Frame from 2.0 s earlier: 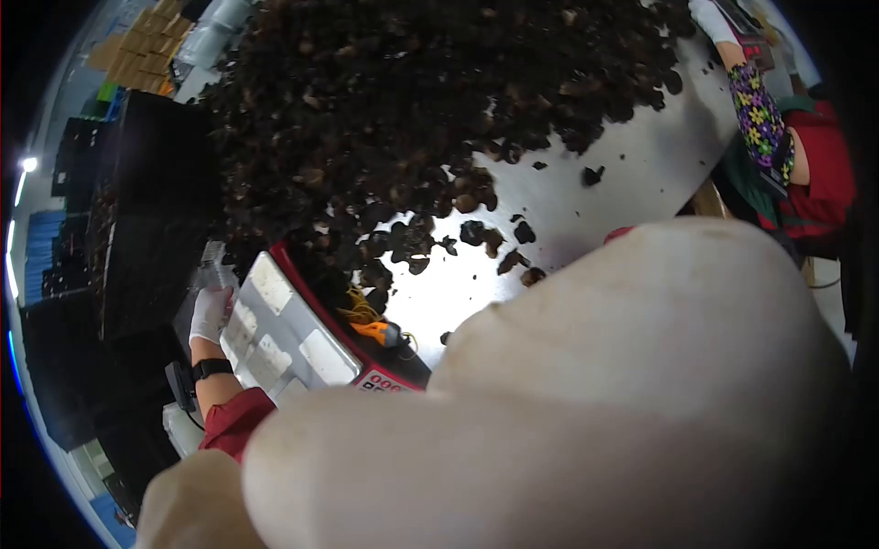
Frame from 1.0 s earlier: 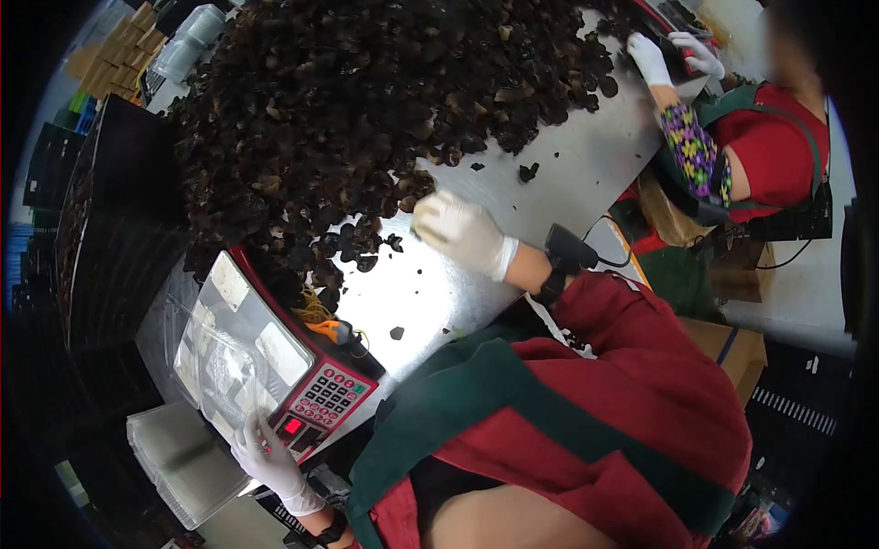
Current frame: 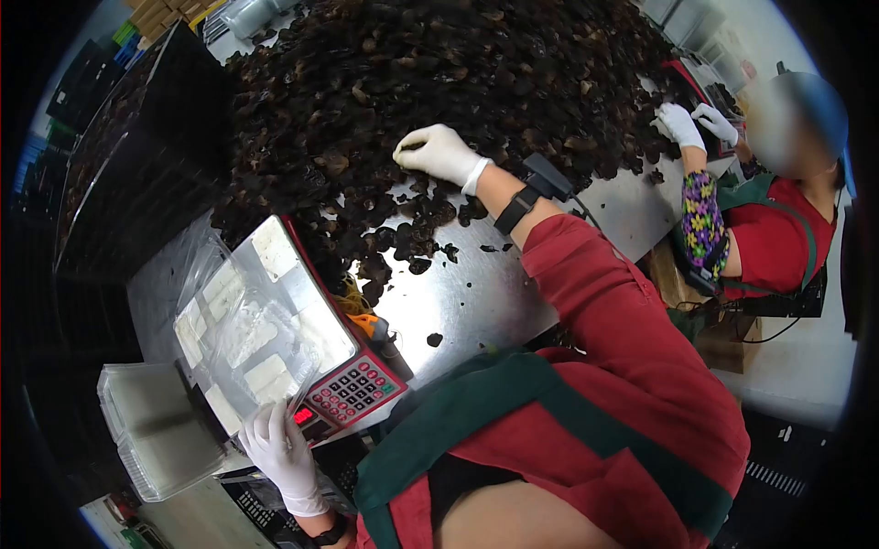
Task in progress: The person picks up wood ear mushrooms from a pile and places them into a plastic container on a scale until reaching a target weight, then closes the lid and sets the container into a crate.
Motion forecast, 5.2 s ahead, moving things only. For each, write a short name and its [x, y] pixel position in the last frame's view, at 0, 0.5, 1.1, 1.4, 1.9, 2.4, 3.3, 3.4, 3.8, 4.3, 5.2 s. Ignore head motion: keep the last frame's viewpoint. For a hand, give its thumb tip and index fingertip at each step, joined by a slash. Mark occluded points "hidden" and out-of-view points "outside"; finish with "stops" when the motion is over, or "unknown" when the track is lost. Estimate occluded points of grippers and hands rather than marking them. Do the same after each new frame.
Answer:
clear plastic clamshell container: [244, 334] [237, 342] [261, 331] [262, 332] [255, 333] [243, 337] [233, 330] [234, 322] [243, 325] [247, 333] [224, 372]
handful of wood ear mushrooms: [416, 158] [293, 252] [268, 363] [268, 363] [268, 363] [268, 363] hidden hidden hidden hidden hidden
handful of wood ear mushrooms: hidden hidden hidden hidden [402, 247] [387, 225] [259, 373] [252, 383] [268, 359] [268, 359] hidden
handful of wood ear mushrooms: hidden hidden hidden hidden hidden hidden hidden hidden [360, 183] [370, 166] [240, 294]
left hand: [286, 418]/[280, 403] [274, 416]/[245, 393] [267, 410]/[230, 390] [267, 411]/[234, 390] [266, 411]/[243, 388] [270, 410]/[250, 389] [277, 401]/[207, 392] [279, 400]/[212, 388] [280, 399]/[246, 371] [279, 411]/[248, 378] [189, 442]/[160, 424]
right hand: [399, 157]/[396, 156] [251, 243]/[250, 257] [374, 232]/[370, 193] [461, 222]/[464, 209] [396, 264]/[385, 234] [378, 226]/[375, 220] [261, 406]/[247, 383] [257, 390]/[238, 365] [362, 215]/[338, 174] [344, 155]/[337, 158] [228, 328]/[216, 307]

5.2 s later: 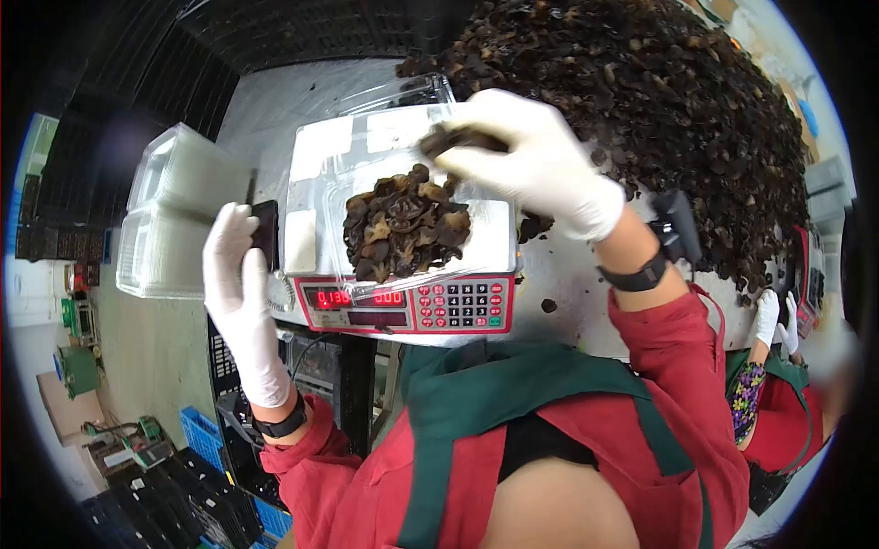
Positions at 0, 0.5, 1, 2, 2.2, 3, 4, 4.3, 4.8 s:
clear plastic clamshell container: [396, 199] [408, 190] [398, 190] [397, 187] [397, 188] [397, 189] [399, 192] [397, 183] [408, 219]
handful of wood ear mushrooms: [460, 141] [418, 178] [403, 209] hidden hidden hidden hidden hidden hidden
small bunch of wood ear mushrooms: hidden hidden [563, 180] [445, 151] [455, 149] [440, 170] [425, 195] hidden hidden
left hand: [255, 250]/[232, 209] [367, 249]/[356, 196] [240, 152]/[244, 126] [316, 134]/[302, 101] [319, 134]/[304, 103] [322, 135]/[307, 104] [328, 129]/[309, 103] [305, 125]/[300, 97] [340, 293]/[349, 261]
right hand: [452, 160]/[445, 132] [383, 154]/[386, 140] [541, 138]/[530, 150] [449, 144]/[420, 127] [468, 146]/[433, 113] [469, 177]/[419, 134] [546, 200]/[539, 163] [478, 203]/[472, 177] [527, 203]/[520, 183]

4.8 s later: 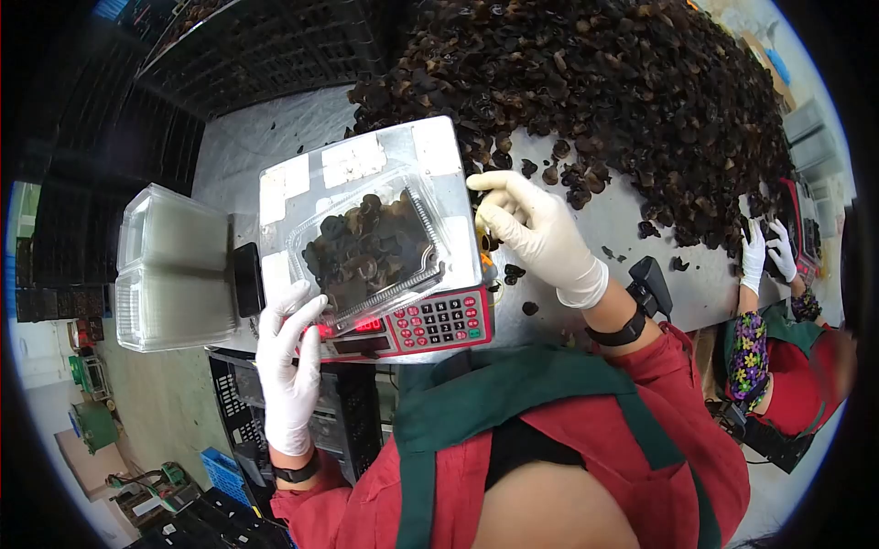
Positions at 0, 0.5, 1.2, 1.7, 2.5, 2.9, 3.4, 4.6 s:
clear plastic clamshell container: [368, 250] [368, 254] [368, 255] [387, 287] [241, 433] [272, 426] hidden hidden
left hand: [314, 331]/[316, 300] [324, 333]/[323, 302] [326, 326]/[288, 290] [338, 395]/[298, 348] [218, 462]/[212, 446] [251, 419]/[240, 427] [148, 232]/[148, 222] [160, 274]/[152, 272]
right hand: [479, 216]/[470, 197] [459, 316]/[433, 276] [451, 260]/[432, 212] [455, 318]/[444, 247] [364, 406]/[312, 388] [453, 312]/[427, 273] [506, 314]/[488, 281] [554, 302]/[542, 280]

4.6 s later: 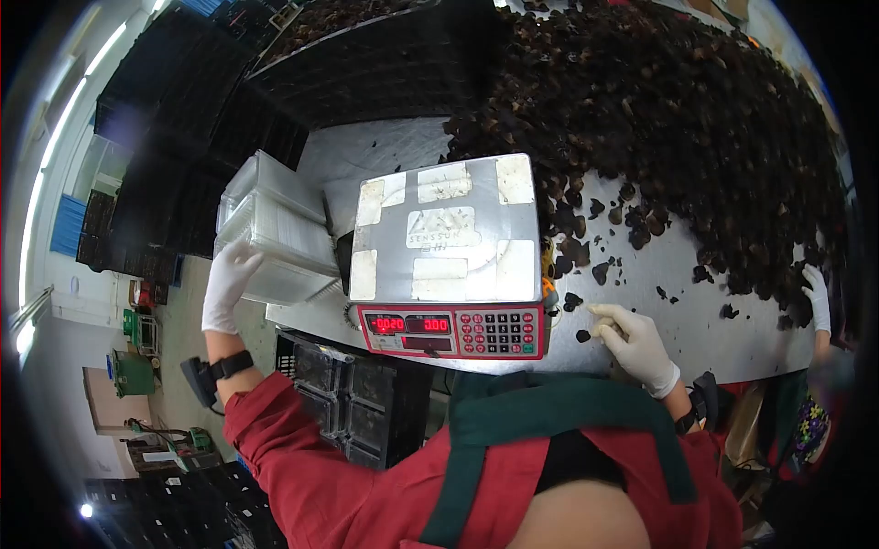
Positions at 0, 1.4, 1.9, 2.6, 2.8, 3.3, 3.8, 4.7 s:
clear plastic clamshell container: [275, 231] [452, 224] [454, 232] [454, 251] [435, 246] [433, 241] [441, 243] [448, 244]
handful of wood ear mushrooms: hidden hidden [625, 135] [507, 176] [439, 250] [456, 266] [465, 266] [482, 247]
left hand: [256, 247]/[249, 244] [476, 305]/[474, 280] [449, 304]/[457, 280] [409, 298]/[392, 259] [427, 300]/[371, 248] [424, 296]/[369, 239] [404, 298]/[397, 243] [409, 287]/[419, 254]
right hand: [601, 329]/[593, 307] [498, 152]/[484, 115] [619, 132]/[616, 117] [498, 141]/[484, 129] [439, 267]/[412, 242] [479, 228]/[442, 200] [506, 224]/[475, 198] [490, 200]/[478, 209]

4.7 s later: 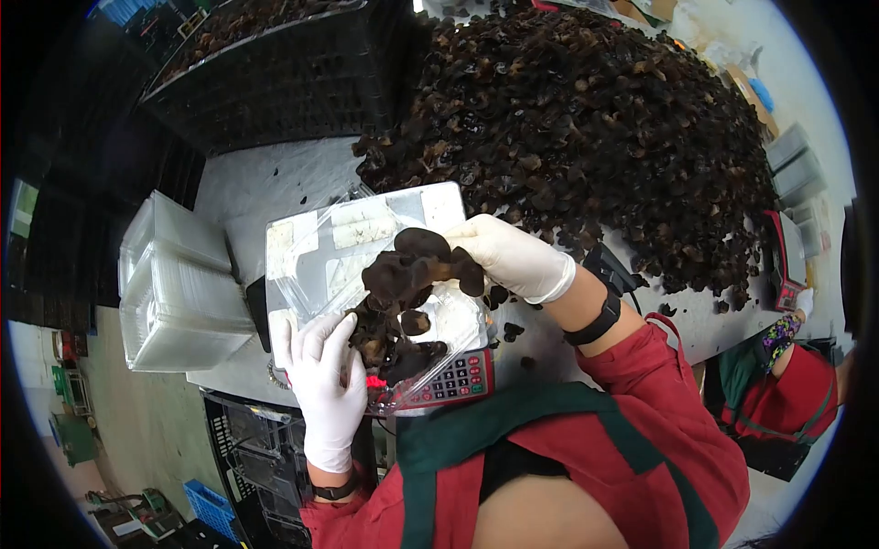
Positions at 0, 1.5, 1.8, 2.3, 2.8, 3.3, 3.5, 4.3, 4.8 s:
clear plastic clamshell container: [382, 302] [384, 305] [393, 291] [393, 282] [400, 288] [384, 315] [378, 319] [384, 307] [377, 298]
handful of wood ear mushrooms: [412, 288] [394, 323] [405, 323] [405, 323] [405, 323] [405, 323] hidden hidden hidden
handful of wood ear mushrooms: hidden hidden hidden [381, 179] [520, 145] [393, 252] [372, 338] [387, 333] [383, 313]
left hand: [345, 355]/[352, 320] [360, 349]/[346, 357] [402, 360]/[410, 347] [376, 352]/[383, 337] [368, 348]/[377, 339] [324, 365]/[286, 331] [374, 375]/[323, 327] [274, 274]/[249, 251] [275, 281]/[232, 244]
right hand: [429, 250]/[413, 258] [442, 316]/[426, 288] [446, 220]/[439, 201] [382, 190]/[363, 167] [500, 117]/[486, 120] [381, 244]/[371, 248] [361, 345]/[332, 311] [450, 305]/[432, 284] [404, 338]/[395, 331]

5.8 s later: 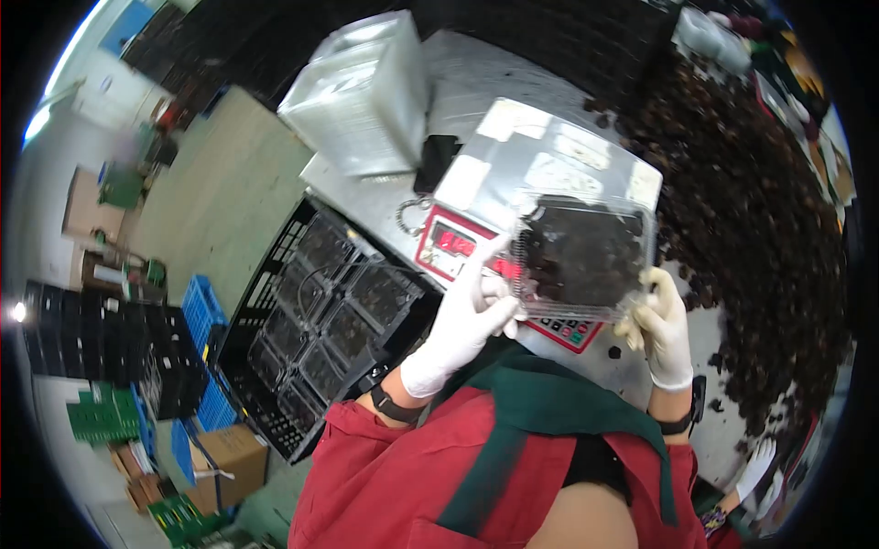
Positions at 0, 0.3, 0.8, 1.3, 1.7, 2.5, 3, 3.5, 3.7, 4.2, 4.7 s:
clear plastic clamshell container: [582, 257] [408, 222] [284, 341] hidden hidden hidden hidden hidden hidden hidden hidden
clear plastic clamshell container: hidden hidden hidden hidden [382, 97] [549, 100] [617, 207] [624, 219] [630, 221] [630, 212] [585, 204]
dark wood ear mushroom piece: hidden hidden hidden hidden hidden [668, 166] [744, 370] hidden hidden hidden hidden
handful of wood ear mushrooms: hidden hidden hidden hidden hidden hidden hidden hidden [751, 342] [750, 322] [705, 219]
left hand: [513, 300]/[498, 236] [363, 299]/[353, 255] [283, 331]/[294, 321] [324, 98]/[325, 96] [317, 104]/[319, 96] [515, 196]/[533, 191] [577, 269]/[601, 241] [589, 268]/[603, 254] [592, 277]/[608, 262] [593, 281]/[603, 259] [536, 250]/[555, 207]
right hand: [636, 301]/[636, 273] [606, 308]/[591, 240] [635, 280]/[622, 251] [673, 306]/[664, 280] [690, 229]/[678, 217] [666, 176]/[663, 152] [755, 351]/[740, 344] [722, 413]/[732, 405] [731, 338]/[758, 326] [763, 309]/[755, 298] [708, 195]/[688, 188]

